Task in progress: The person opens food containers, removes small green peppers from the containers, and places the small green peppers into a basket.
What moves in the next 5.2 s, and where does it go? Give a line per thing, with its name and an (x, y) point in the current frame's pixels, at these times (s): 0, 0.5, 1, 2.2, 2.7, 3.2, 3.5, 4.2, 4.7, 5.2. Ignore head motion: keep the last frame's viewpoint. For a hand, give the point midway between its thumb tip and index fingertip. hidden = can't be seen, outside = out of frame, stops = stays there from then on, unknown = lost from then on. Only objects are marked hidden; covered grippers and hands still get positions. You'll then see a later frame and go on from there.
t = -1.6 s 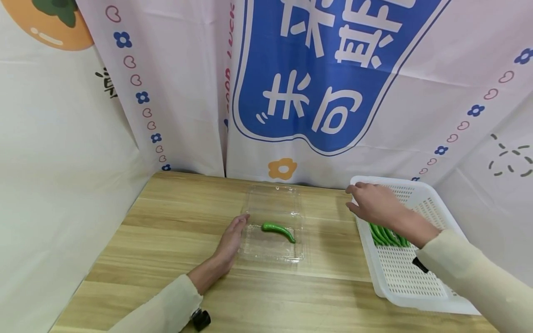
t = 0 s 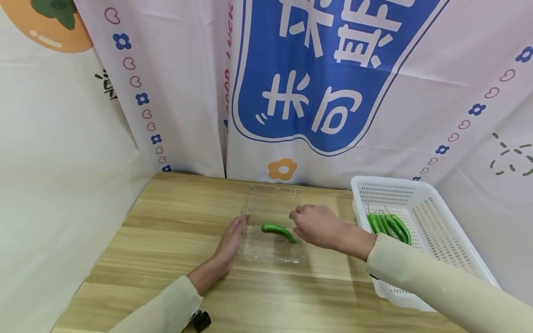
small green pepper: (281, 230) (281, 230) (280, 229) (274, 229) (272, 234) (272, 234) (274, 233) (280, 227) (286, 227) (293, 216)
right hand: (289, 225) (280, 230) (275, 231) (266, 229) (263, 232) (262, 233) (263, 234) (270, 228) (277, 227) (286, 218)

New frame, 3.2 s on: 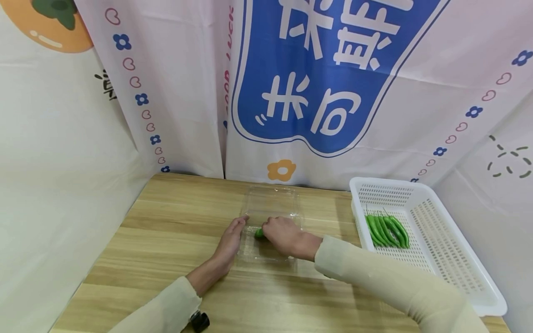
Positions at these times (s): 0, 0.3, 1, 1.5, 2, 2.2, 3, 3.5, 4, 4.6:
small green pepper: (272, 235) (273, 234) (279, 228) (285, 227) (292, 217) (300, 211) (334, 197) (357, 191) (376, 191) (398, 198)
right hand: (261, 234) (262, 235) (270, 229) (276, 228) (285, 219) (293, 214) (327, 199) (348, 195) (366, 194) (387, 200)

